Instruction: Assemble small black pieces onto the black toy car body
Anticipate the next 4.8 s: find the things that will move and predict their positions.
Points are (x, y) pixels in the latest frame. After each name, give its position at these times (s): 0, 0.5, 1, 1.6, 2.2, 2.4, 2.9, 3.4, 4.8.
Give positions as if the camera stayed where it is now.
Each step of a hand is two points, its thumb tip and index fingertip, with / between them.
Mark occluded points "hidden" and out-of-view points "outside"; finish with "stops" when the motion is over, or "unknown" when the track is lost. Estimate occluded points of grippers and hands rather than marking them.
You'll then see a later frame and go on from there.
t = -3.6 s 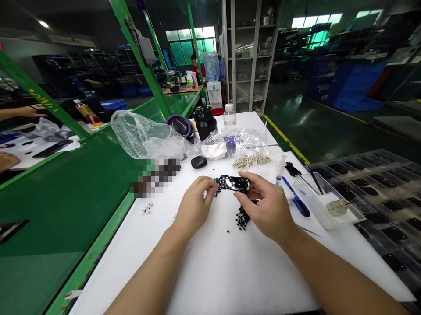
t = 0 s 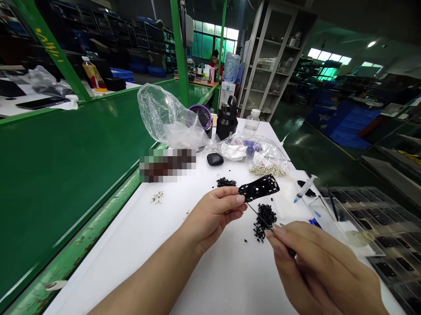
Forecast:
black toy car body: (259, 188) (256, 186) (250, 188) (263, 200) (269, 204) (269, 204) (271, 208) (271, 211) (268, 208)
left hand: (248, 199)/(239, 192) (244, 197)/(238, 191) (243, 196)/(236, 188) (251, 201)/(244, 197) (254, 204)/(252, 200) (254, 204)/(252, 199) (251, 205)/(250, 200) (253, 205)/(250, 199) (250, 200)/(246, 194)

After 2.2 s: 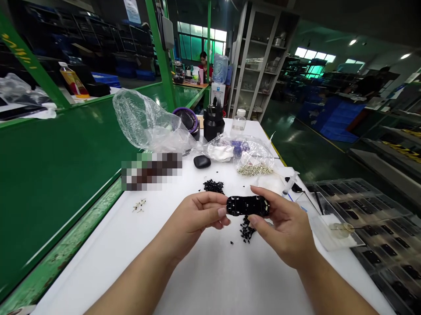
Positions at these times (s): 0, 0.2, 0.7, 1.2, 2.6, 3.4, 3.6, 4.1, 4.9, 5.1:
black toy car body: (247, 206) (247, 206) (248, 210) (249, 213) (246, 210) (256, 203) (257, 205) (257, 208) (248, 213) (246, 214)
left hand: (231, 208)/(231, 203) (231, 208)/(231, 202) (229, 208)/(230, 204) (231, 209)/(230, 202) (229, 203)/(225, 198) (223, 197)/(219, 193) (223, 215)/(227, 215) (218, 223)/(226, 231) (227, 211)/(231, 218) (225, 212)/(228, 221)
right hand: (251, 218)/(249, 191) (251, 218)/(249, 191) (250, 223)/(254, 190) (252, 226)/(255, 194) (247, 223)/(250, 199) (256, 219)/(264, 195) (258, 221)/(266, 196) (257, 223)/(265, 198) (254, 225)/(253, 204) (253, 226)/(248, 204)

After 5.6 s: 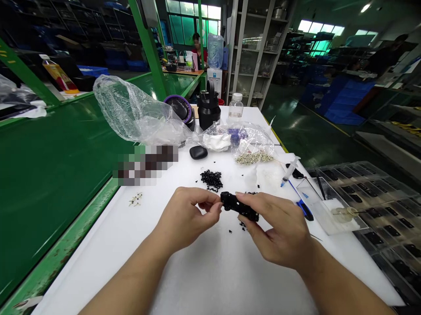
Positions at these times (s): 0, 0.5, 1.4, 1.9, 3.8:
black toy car body: (239, 207) (240, 209) (244, 200) (241, 203) (220, 204)
white needle-tip glue bottle: (285, 158) (285, 158) (285, 158) (285, 158) (302, 259)
left hand: (219, 204)/(219, 215) (218, 206)/(221, 214) (221, 201)/(224, 211) (221, 199)/(228, 204) (226, 207)/(223, 210)
right hand: (247, 217)/(236, 195) (249, 219)/(235, 204) (247, 215)/(248, 187) (247, 216)/(243, 182) (281, 264)/(263, 223)

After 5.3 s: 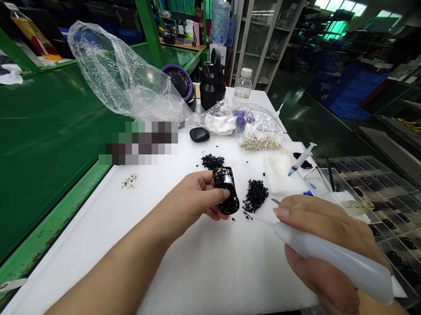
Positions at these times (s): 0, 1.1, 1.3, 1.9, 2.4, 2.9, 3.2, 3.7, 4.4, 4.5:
black toy car body: (226, 190) (225, 189) (226, 189) (225, 190) (219, 179) (218, 173) (226, 182) (254, 171) (248, 172) (248, 174)
white needle-tip glue bottle: (332, 255) (333, 258) (331, 258) (330, 259) (322, 158) (299, 145) stops
small black plastic piece: hidden hidden hidden hidden (216, 206) (216, 206) (216, 206) (216, 206) (226, 194) (225, 193)
left hand: (233, 194)/(230, 196) (233, 192)/(229, 195) (234, 193)/(230, 195) (234, 193)/(230, 195) (227, 180)/(226, 183) (224, 173)/(221, 176) (227, 183)/(226, 178) (214, 196)/(214, 200) (224, 187)/(224, 191) (225, 187)/(222, 191)
right hand: (337, 300)/(279, 217) (333, 270)/(284, 215) (325, 300)/(275, 217) (328, 291)/(278, 217) (327, 161)/(320, 139) (251, 168)/(251, 162) (268, 164)/(266, 161) (272, 165)/(266, 154) (266, 166)/(257, 163) (266, 167)/(256, 164)

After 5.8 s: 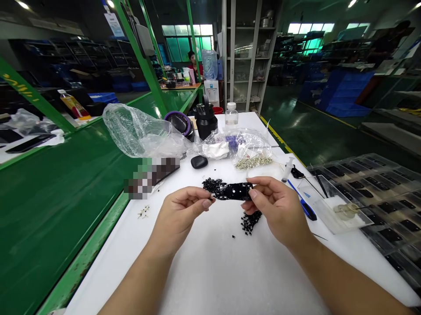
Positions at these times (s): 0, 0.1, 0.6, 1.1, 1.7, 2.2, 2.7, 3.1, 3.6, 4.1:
black toy car body: (234, 191) (233, 191) (233, 193) (234, 195) (235, 193) (234, 195) (232, 198) (230, 198) (229, 202) (228, 206)
left hand: (212, 200)/(209, 196) (211, 199)/(210, 198) (211, 198)/(211, 199) (216, 200)/(217, 200) (215, 200)/(215, 199) (215, 201)/(213, 201) (217, 201)/(214, 195) (215, 199)/(211, 193) stops
right hand: (249, 190)/(246, 182) (248, 192)/(246, 183) (248, 197)/(245, 186) (249, 199)/(245, 186) (251, 198)/(249, 183) (250, 200)/(247, 185) (250, 207)/(245, 191) (247, 208)/(244, 193) (247, 217)/(245, 199) (241, 224)/(242, 207)

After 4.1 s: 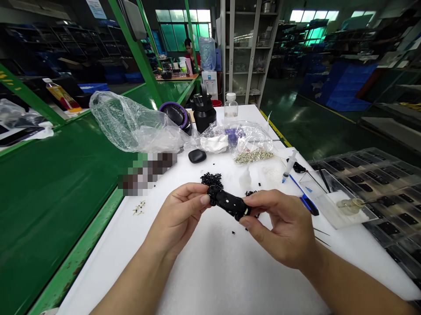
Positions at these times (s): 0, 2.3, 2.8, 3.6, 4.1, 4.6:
black toy car body: (229, 203) (242, 206) (241, 207) (235, 208) (234, 200) (238, 200)
left hand: (213, 197)/(207, 190) (223, 204)/(218, 197) (222, 203)/(217, 197) (221, 199)/(215, 194) (220, 199)/(216, 190) (225, 198)/(219, 188)
right hand: (243, 222)/(244, 205) (283, 262)/(281, 263) unknown

